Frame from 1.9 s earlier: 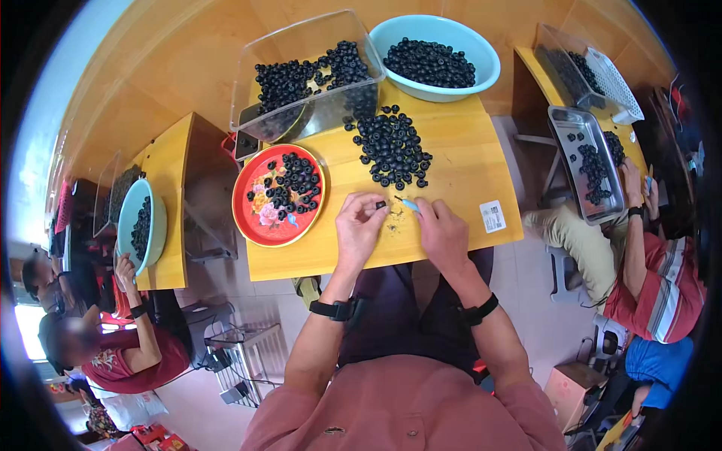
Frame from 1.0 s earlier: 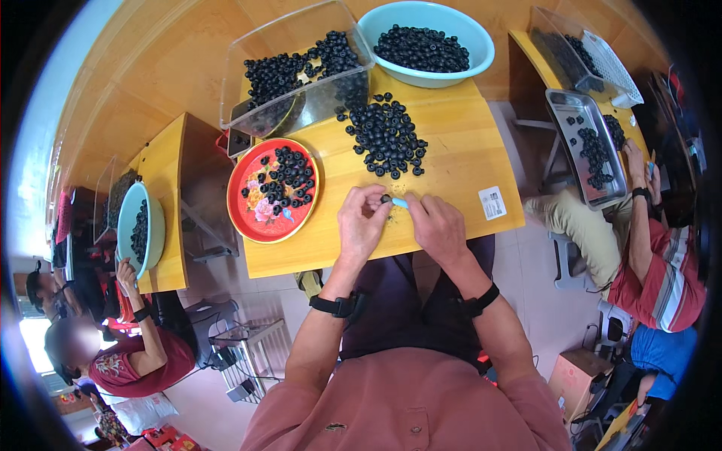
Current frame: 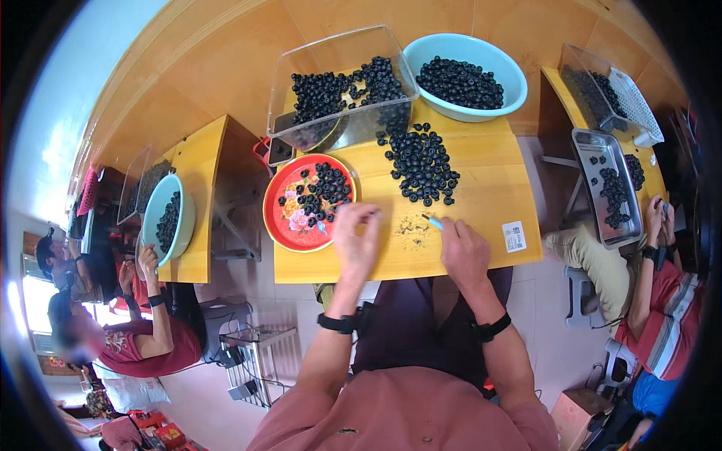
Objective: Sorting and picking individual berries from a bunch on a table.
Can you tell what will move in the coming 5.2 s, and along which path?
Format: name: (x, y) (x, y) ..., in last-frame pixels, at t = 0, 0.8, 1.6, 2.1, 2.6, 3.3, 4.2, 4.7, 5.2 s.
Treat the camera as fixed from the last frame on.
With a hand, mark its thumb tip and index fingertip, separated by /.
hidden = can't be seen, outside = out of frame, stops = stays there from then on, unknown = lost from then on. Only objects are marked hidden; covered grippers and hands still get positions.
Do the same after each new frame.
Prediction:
black berry-like bead: hidden (398, 197) (412, 218) (418, 223) (412, 219) (337, 189) hidden hidden hidden
black berry-like bead: hidden hidden hidden hidden hidden hidden (403, 209) (410, 221) (415, 223)
left hand: (377, 214)/(374, 207) (399, 202)/(397, 193) (416, 224)/(412, 209) (420, 229)/(416, 212) (415, 224)/(409, 212) (338, 196)/(334, 186) (406, 215)/(407, 203) (415, 226)/(410, 209) (416, 230)/(414, 212)

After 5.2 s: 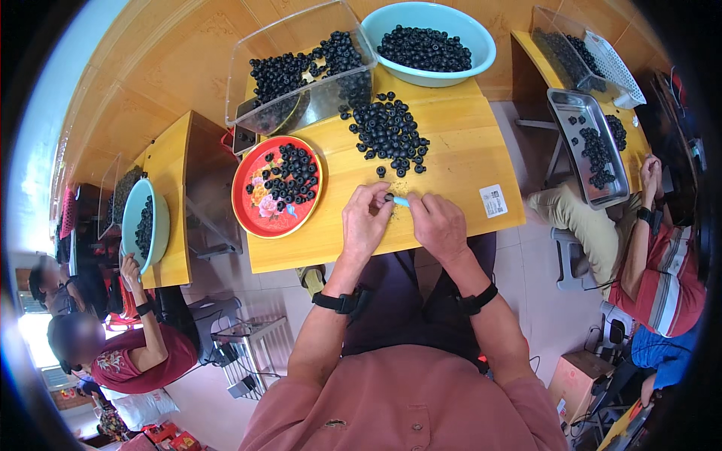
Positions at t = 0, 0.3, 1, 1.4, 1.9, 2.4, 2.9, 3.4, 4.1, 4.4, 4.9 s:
black berry-like bead: (388, 197) (390, 196) (375, 192) (305, 166) hidden hidden hidden hidden hidden hidden hidden
black berry-like bead: (381, 171) (381, 171) (381, 171) (381, 171) (380, 172) (386, 192) (389, 195) (385, 192) hidden hidden hidden
black berry-like bead: hidden hidden hidden hidden hidden hidden hidden (370, 154) (370, 154) (366, 155) (382, 196)
left hand: (390, 204)/(386, 186) (391, 203)/(381, 188) (378, 198)/(374, 190) (312, 171)/(305, 161) (383, 177)/(375, 168) (388, 198)/(383, 189) (392, 201)/(385, 188) (386, 197)/(383, 186) (338, 168)/(338, 154) (368, 161)/(365, 149) (387, 199)/(382, 191)

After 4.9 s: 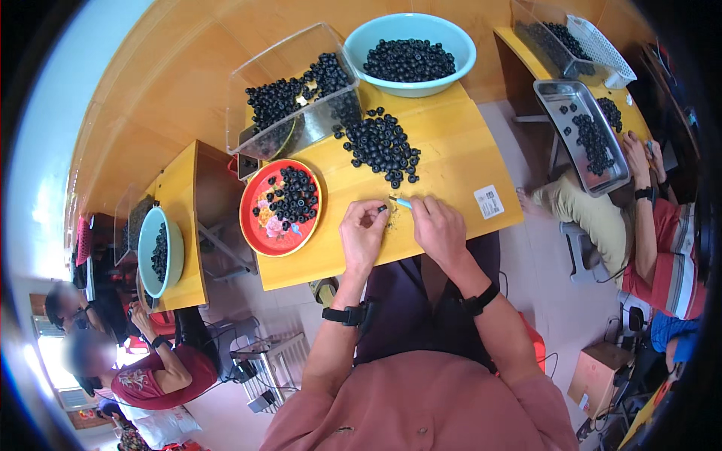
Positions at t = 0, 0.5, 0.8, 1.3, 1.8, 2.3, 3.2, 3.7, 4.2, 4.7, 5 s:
black berry-like bead: (357, 162) (357, 162) (357, 162) (357, 162) (357, 162) (351, 171) (382, 207) (387, 209) (380, 209) (356, 210) (308, 205)
left hand: (386, 212)/(381, 205) (390, 214)/(381, 202) (388, 215)/(378, 203) (381, 213)/(376, 205) (327, 181)/(325, 165) (357, 177)/(352, 162) (387, 212)/(379, 199) (390, 214)/(384, 200) (385, 212)/(375, 201) (363, 211)/(357, 203) (317, 206)/(307, 202)

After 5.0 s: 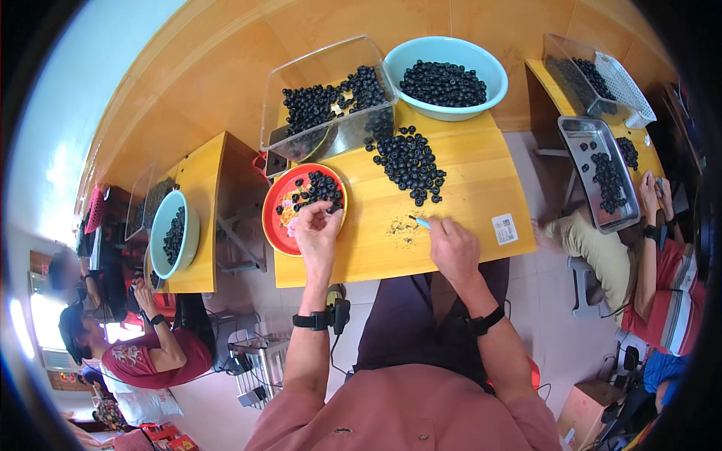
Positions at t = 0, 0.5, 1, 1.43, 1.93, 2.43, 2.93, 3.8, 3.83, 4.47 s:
black berry-like bead: (332, 210) (396, 220) (405, 224) (405, 223) (328, 207) hidden hidden hidden hidden hidden
black berry-like bead: hidden hidden hidden hidden hidden (385, 168) (387, 199) (405, 227) stops
left hand: (340, 212)/(331, 207) (401, 225)/(398, 214) (407, 229)/(402, 215) (407, 228)/(402, 214) (332, 214)/(327, 202) (390, 173)/(382, 162) (391, 206)/(381, 196) (406, 232)/(401, 215) stops

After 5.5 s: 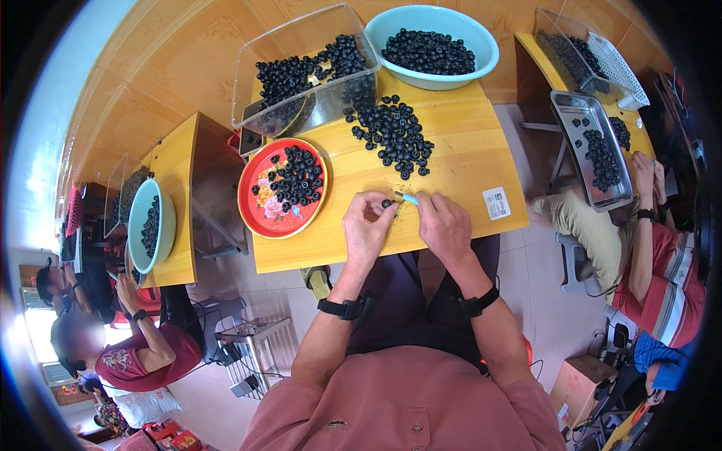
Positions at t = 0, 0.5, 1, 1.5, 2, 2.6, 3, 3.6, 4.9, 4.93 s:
black berry-like bead: hidden hidden hidden hidden hidden hidden (365, 144) (384, 199) (390, 202) (389, 202)
left hand: (393, 206)/(386, 199) (390, 205)/(388, 194) (390, 207)/(384, 192) (393, 209)/(386, 192) (390, 205)/(387, 196) (326, 168)/(325, 153) (369, 150)/(361, 140) (389, 204)/(384, 193) stops

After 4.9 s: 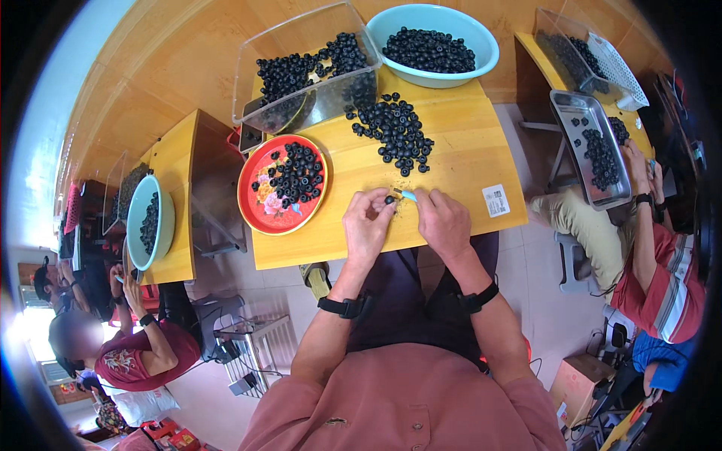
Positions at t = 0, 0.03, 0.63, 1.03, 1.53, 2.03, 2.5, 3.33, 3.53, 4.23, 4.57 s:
black berry-like bead: hidden hidden hidden hidden hidden hidden hidden hidden (380, 151) (378, 190) (385, 198)
left hand: (392, 205)/(385, 191) (392, 205)/(385, 191) (391, 203)/(386, 194) (392, 205)/(385, 195) (389, 204)/(387, 190) (393, 206)/(387, 190) (394, 206)/(386, 191) (344, 173)/(342, 153) (376, 161)/(377, 146) (379, 195)/(381, 184) (387, 202)/(384, 191)

